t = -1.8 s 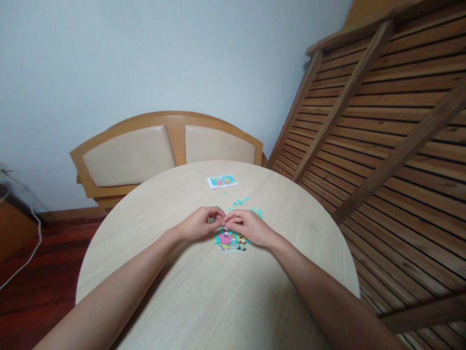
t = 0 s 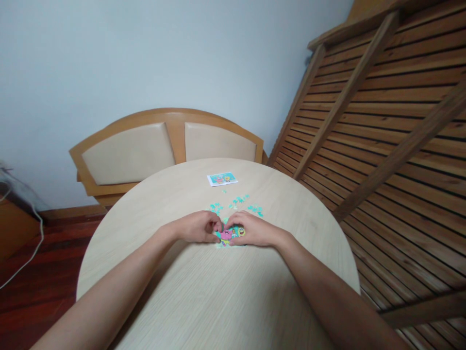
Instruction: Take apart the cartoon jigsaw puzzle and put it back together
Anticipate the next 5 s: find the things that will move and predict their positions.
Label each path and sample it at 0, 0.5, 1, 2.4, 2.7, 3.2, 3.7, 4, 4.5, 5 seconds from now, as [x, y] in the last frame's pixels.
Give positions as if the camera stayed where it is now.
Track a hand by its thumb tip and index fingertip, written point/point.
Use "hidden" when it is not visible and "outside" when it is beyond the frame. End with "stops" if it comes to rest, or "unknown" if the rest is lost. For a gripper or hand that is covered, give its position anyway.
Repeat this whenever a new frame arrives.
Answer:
small pale green jigsaw piece: hidden hidden hidden [207, 211] [207, 211] [208, 211] [218, 211] [228, 214] [245, 223] [246, 234]
left hand: [218, 240]/[220, 234] [208, 220]/[210, 218] [207, 220]/[212, 221] [206, 213]/[210, 203] [206, 212]/[210, 204] [208, 213]/[209, 212] [218, 211]/[217, 213] [230, 218]/[225, 219] [234, 244]/[244, 233] [230, 240]/[239, 229]
right hand: [229, 246]/[225, 232] [236, 232]/[233, 226] [236, 232]/[233, 225] [252, 217]/[248, 212] [250, 218]/[247, 214] [248, 219]/[245, 215] [242, 220]/[238, 217] [231, 219]/[229, 218] [246, 226]/[246, 223] [249, 237]/[247, 236]

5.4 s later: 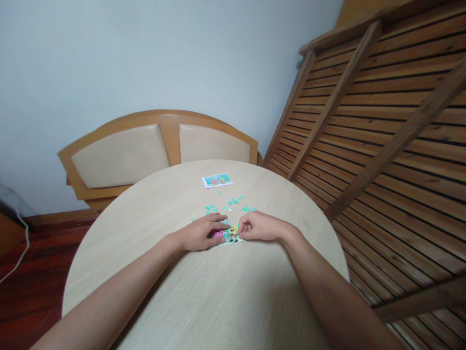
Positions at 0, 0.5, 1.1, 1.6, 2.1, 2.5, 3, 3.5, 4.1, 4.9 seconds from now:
left hand: [224, 242]/[233, 230] [223, 241]/[231, 230] [205, 216]/[208, 214] [193, 220]/[194, 205] [195, 212]/[192, 201] [198, 217]/[195, 203] [205, 229]/[207, 208] unknown
right hand: [242, 238]/[240, 238] [242, 238]/[240, 238] [256, 211]/[252, 209] [264, 210]/[263, 208] [254, 215]/[256, 212] [255, 218]/[253, 214] [258, 217]/[252, 217] [253, 220]/[252, 217] [253, 221]/[253, 220] [253, 221]/[253, 222]

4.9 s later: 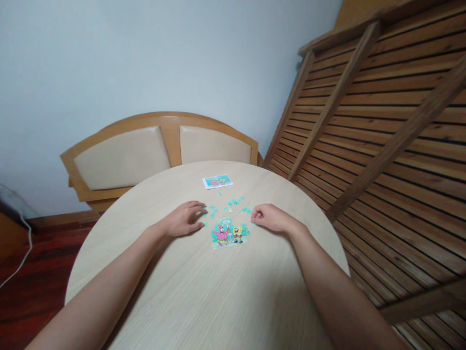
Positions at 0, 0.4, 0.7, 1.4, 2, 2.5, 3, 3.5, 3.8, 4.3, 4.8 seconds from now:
small pale green jigsaw piece: hidden hidden hidden hidden hidden hidden [218, 225] [211, 239] [211, 241] stops
left hand: [203, 225]/[208, 213] [204, 226]/[207, 222] [203, 225]/[207, 223] [204, 225]/[209, 224] [207, 225]/[210, 223] [216, 236]/[219, 217] [214, 222]/[215, 225] [209, 231]/[216, 214] [209, 231]/[214, 215] [191, 212]/[194, 205] [194, 216]/[196, 214]
right hand: [254, 222]/[253, 223] [258, 216]/[256, 217] [259, 213]/[255, 210] [251, 211]/[249, 208] [232, 215]/[229, 210] [238, 217]/[235, 212] [221, 229]/[219, 229] [213, 242]/[210, 242] stops

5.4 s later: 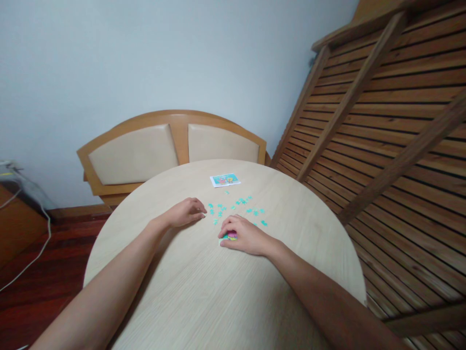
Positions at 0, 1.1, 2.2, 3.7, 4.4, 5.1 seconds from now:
small whitish-green jigsaw piece: [205, 215] [204, 216] [221, 230] [254, 235] stops
left hand: [206, 215]/[208, 215] [205, 217]/[205, 217] [220, 229]/[219, 232] [233, 244]/[239, 232] stops
right hand: [221, 245]/[220, 240] [230, 244]/[223, 235] [233, 244]/[228, 234] [267, 238]/[251, 233] [262, 238]/[247, 227] [269, 213]/[268, 213]

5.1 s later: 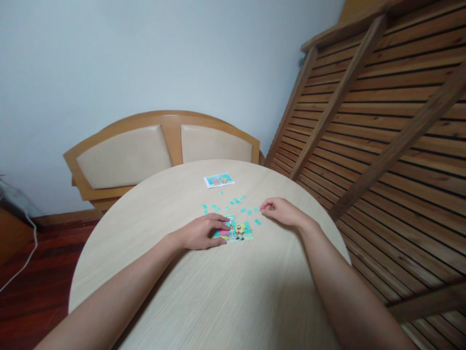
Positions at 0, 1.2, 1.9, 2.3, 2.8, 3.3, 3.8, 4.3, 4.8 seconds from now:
left hand: [226, 244]/[232, 233] [207, 209]/[207, 205] [203, 210]/[205, 204] [203, 210]/[205, 206] [206, 209]/[206, 207] [230, 245]/[241, 230] [227, 245]/[236, 236] [226, 241]/[234, 233] [226, 235]/[233, 227]
right hand: [261, 212]/[261, 212] [253, 207]/[251, 204] [251, 211]/[248, 208] [251, 208]/[248, 208] [248, 212]/[246, 209] [250, 211]/[251, 208] [251, 211]/[250, 208] [248, 213]/[248, 210] [248, 216]/[246, 211]

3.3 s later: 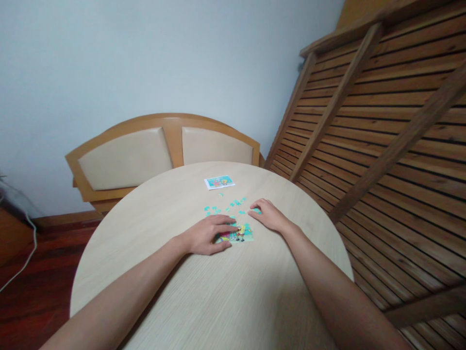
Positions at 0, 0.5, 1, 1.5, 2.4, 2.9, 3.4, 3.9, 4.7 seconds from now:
partly assembled cartoon jigsaw puzzle: [232, 233] [230, 233] [229, 229] [228, 224] [227, 224] [227, 224] [227, 224] [232, 238] [231, 239]
pale jigsaw edge piece: hidden hidden [246, 213] [246, 215] [247, 225] [248, 226] [249, 226] [254, 247] [254, 247]
left hand: [230, 246]/[241, 232] [227, 246]/[236, 237] [226, 242]/[234, 234] [226, 236]/[234, 228] [226, 236]/[233, 228] [226, 236]/[233, 228] [226, 237]/[233, 229] [229, 245]/[238, 242] [224, 241]/[230, 226]
right hand: [250, 212]/[251, 210] [251, 213]/[251, 210] [248, 214]/[248, 212] [248, 217]/[246, 213] [245, 223]/[247, 223] [248, 224]/[249, 226] [251, 223]/[254, 223] [261, 215]/[262, 214] [262, 221]/[259, 215]

